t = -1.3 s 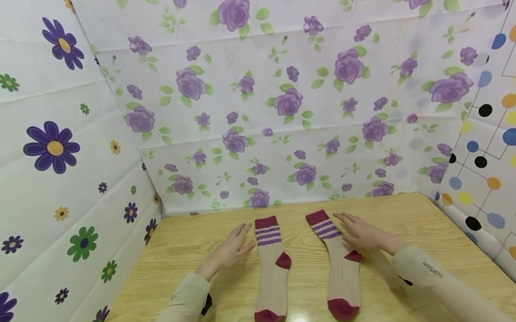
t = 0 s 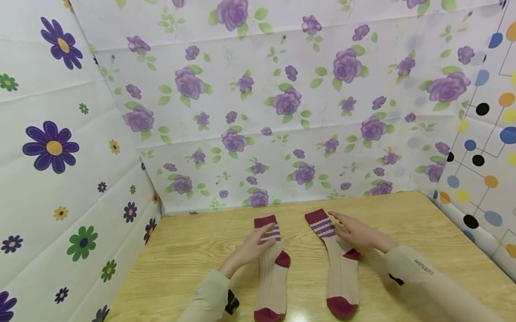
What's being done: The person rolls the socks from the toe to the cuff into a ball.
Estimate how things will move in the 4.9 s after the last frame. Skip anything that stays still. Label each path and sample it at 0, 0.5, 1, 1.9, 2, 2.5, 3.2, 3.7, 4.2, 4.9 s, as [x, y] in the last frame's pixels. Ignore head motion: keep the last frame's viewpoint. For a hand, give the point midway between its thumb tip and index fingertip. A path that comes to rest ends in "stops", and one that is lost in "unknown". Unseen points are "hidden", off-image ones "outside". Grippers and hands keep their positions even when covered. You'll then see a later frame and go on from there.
left hand: [272, 229] [280, 231] [287, 233] [305, 240] [305, 240] [313, 245] [321, 250] [323, 250] [326, 253] [327, 261]
right hand: [327, 219] [327, 220] [325, 221] [324, 222] [325, 221] [324, 224] [327, 228] [328, 230] [329, 230] [319, 231]

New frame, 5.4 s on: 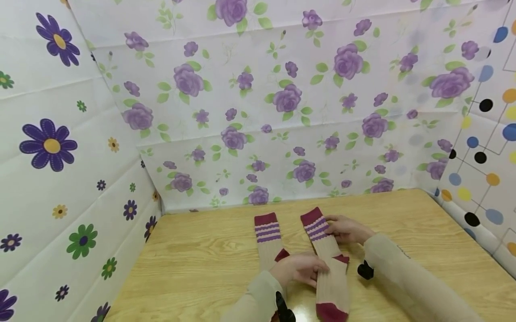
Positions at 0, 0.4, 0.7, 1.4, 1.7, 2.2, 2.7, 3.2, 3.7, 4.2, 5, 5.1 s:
beige sock with purple stripes and maroon trim: [331, 263] [327, 261] [324, 259] [319, 256] [315, 255] [311, 255] [306, 254] [301, 255] [296, 255] [292, 256] [287, 257] [285, 257]
left hand: [326, 268] [321, 272] [318, 276] [313, 272] [309, 271] [305, 271] [298, 269] [295, 271] [290, 272] [286, 275] [280, 277] [278, 278]
right hand: [318, 223] [317, 221] [315, 218] [309, 217] [306, 215] [302, 215] [298, 214] [294, 214] [289, 215] [287, 216] [282, 217] [280, 217]

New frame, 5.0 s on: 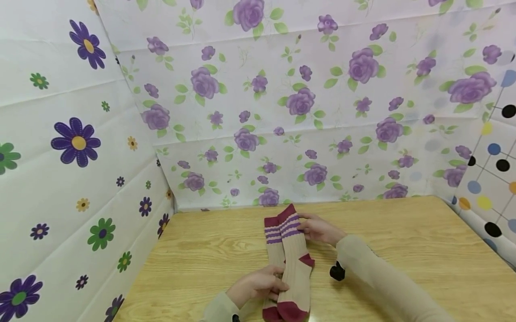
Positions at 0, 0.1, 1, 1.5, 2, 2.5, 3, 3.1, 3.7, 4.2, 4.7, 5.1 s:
beige sock with purple stripes and maroon trim: [297, 259] [295, 260] [287, 258] [283, 259] [281, 259] stops
left hand: [289, 279] [288, 280] [278, 282] [274, 282] [271, 284] [264, 292] [262, 296] [262, 296] [264, 274] [268, 274] [268, 279] [269, 284]
right hand: [292, 219] [291, 219] [281, 219] [278, 219] [277, 220] [278, 226] [280, 230] [282, 227] [280, 237] [283, 247] [278, 255] [276, 269]

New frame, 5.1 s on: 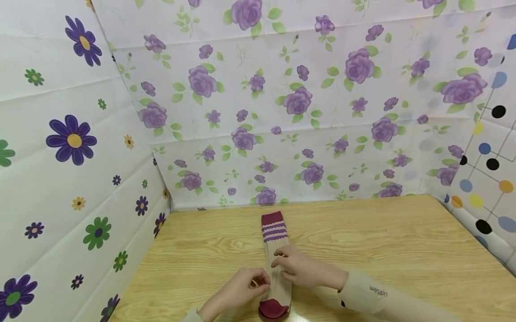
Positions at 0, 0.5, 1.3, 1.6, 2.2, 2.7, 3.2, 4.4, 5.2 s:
left hand: [266, 283] [266, 289] [267, 304] [268, 312] [271, 313] [271, 306] [272, 298] [272, 307] [274, 292]
right hand: [274, 267] [272, 280] [270, 301] [272, 308] [272, 315] [273, 310] [274, 303] [276, 297] [274, 294]

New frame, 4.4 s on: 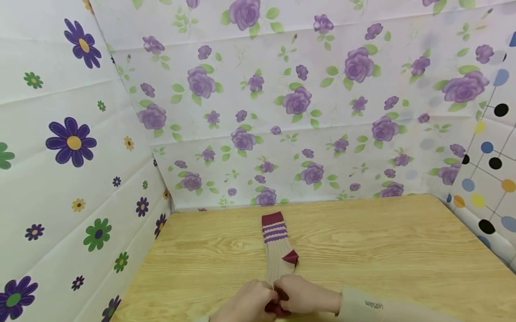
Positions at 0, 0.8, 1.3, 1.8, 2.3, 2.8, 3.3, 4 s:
left hand: [272, 307] [274, 293] [272, 291] [273, 289] [273, 292] [273, 298] [269, 291] [272, 287]
right hand: [276, 298] [274, 295] [276, 294] [277, 293] [281, 296] [280, 292] [277, 291] [277, 287]

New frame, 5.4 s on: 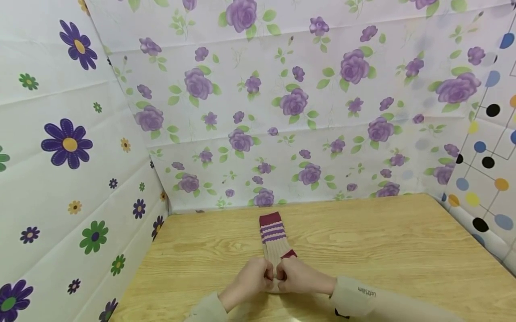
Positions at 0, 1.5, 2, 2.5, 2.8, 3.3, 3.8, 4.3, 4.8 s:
left hand: [266, 279] [272, 281] [267, 278] [268, 276] [269, 274] [268, 271] [270, 270] [271, 265] [271, 264]
right hand: [279, 281] [278, 274] [280, 277] [277, 276] [277, 275] [274, 275] [275, 271] [279, 268] [282, 265]

